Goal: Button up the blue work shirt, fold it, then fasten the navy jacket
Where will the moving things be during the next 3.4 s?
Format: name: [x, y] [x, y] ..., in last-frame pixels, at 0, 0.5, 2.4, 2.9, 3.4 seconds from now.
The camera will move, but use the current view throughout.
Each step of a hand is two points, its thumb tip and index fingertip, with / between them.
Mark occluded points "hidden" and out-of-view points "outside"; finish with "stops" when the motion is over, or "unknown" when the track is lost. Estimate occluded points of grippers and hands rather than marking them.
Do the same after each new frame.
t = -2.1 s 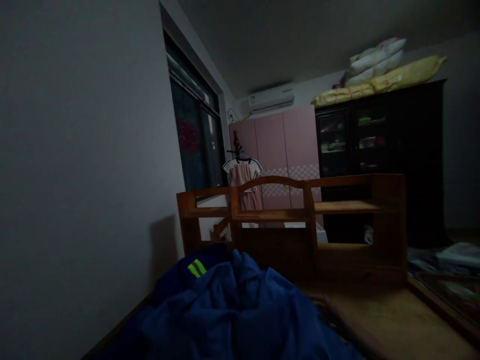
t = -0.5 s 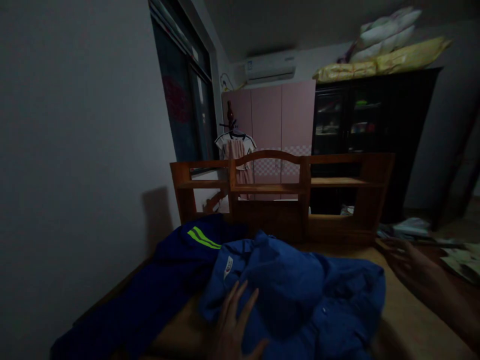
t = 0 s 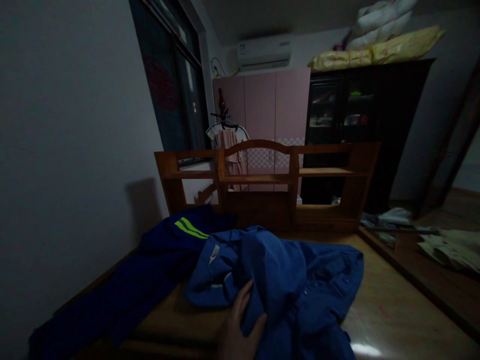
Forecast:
blue short-sleeved work shirt: [281, 290] [274, 264] [324, 104] [284, 226] [264, 263]
left hand: [262, 311]/[253, 281] [210, 278]/[198, 264] [236, 45]/outside [236, 136]/[225, 108] [234, 223]/[231, 214]

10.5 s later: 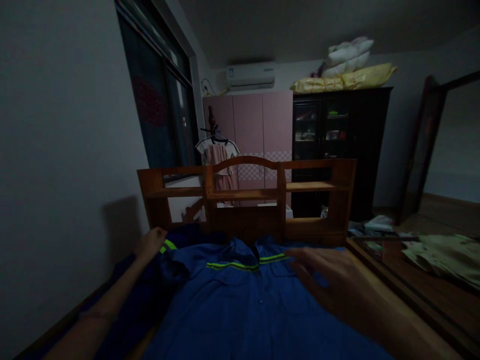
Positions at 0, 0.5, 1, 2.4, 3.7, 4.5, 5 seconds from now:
blue short-sleeved work shirt: [260, 308] [258, 305] [256, 302] [256, 300] [255, 300] [256, 303] [254, 291]
right hand: [296, 264]/[287, 261] [270, 270]/[265, 266] [271, 273]/[266, 259] [263, 253]/[260, 253] [259, 260]/[255, 256] stops

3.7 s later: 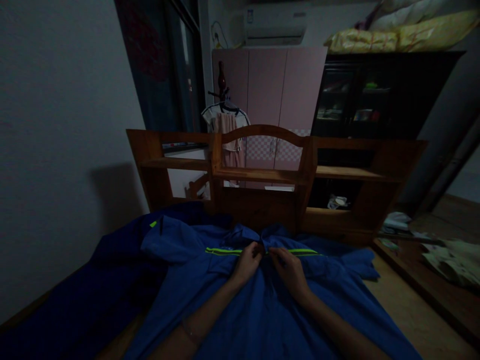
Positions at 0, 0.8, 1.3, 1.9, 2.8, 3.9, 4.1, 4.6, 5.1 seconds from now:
blue short-sleeved work shirt: [266, 303] [267, 307] [265, 292] [264, 295] [266, 306] [268, 323] stops

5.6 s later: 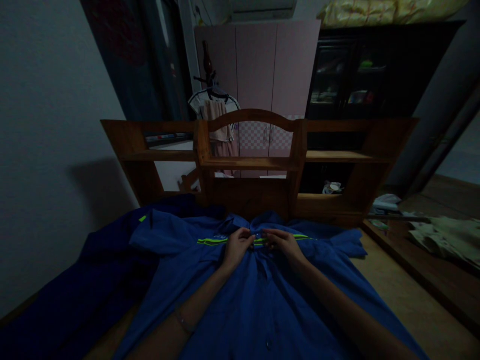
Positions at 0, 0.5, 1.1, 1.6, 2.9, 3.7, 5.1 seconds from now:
blue short-sleeved work shirt: [261, 298] [263, 309] [263, 303] [263, 305] [265, 300] [265, 300] [267, 305]
left hand: [257, 235]/[253, 233] [266, 259]/[260, 257] [261, 247]/[257, 247] [261, 248]/[260, 251] [256, 273]/[264, 270] [258, 268]/[263, 270] [266, 269]/[262, 265]
right hand: [269, 234]/[264, 230] [275, 272]/[270, 272] [274, 268]/[271, 270] [271, 276]/[266, 271] [270, 267]/[264, 262] [269, 271]/[268, 266] [268, 272]/[268, 267]

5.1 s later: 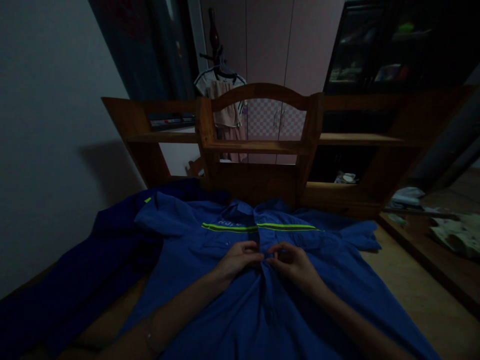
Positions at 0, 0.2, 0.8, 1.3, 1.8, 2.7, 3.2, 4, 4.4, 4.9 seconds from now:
blue short-sleeved work shirt: [266, 292] [267, 293] [269, 297] [268, 299] [269, 300] [265, 301] [263, 295] [265, 270] [268, 262] [269, 289]
left hand: [268, 257]/[264, 253] [268, 257]/[266, 251] [269, 262]/[272, 256] [273, 266]/[267, 260] [269, 266]/[268, 262] [264, 258]/[270, 255] [220, 214]/[223, 206] [192, 174]/[187, 175] [192, 159]/[189, 160] [269, 265]/[263, 259]

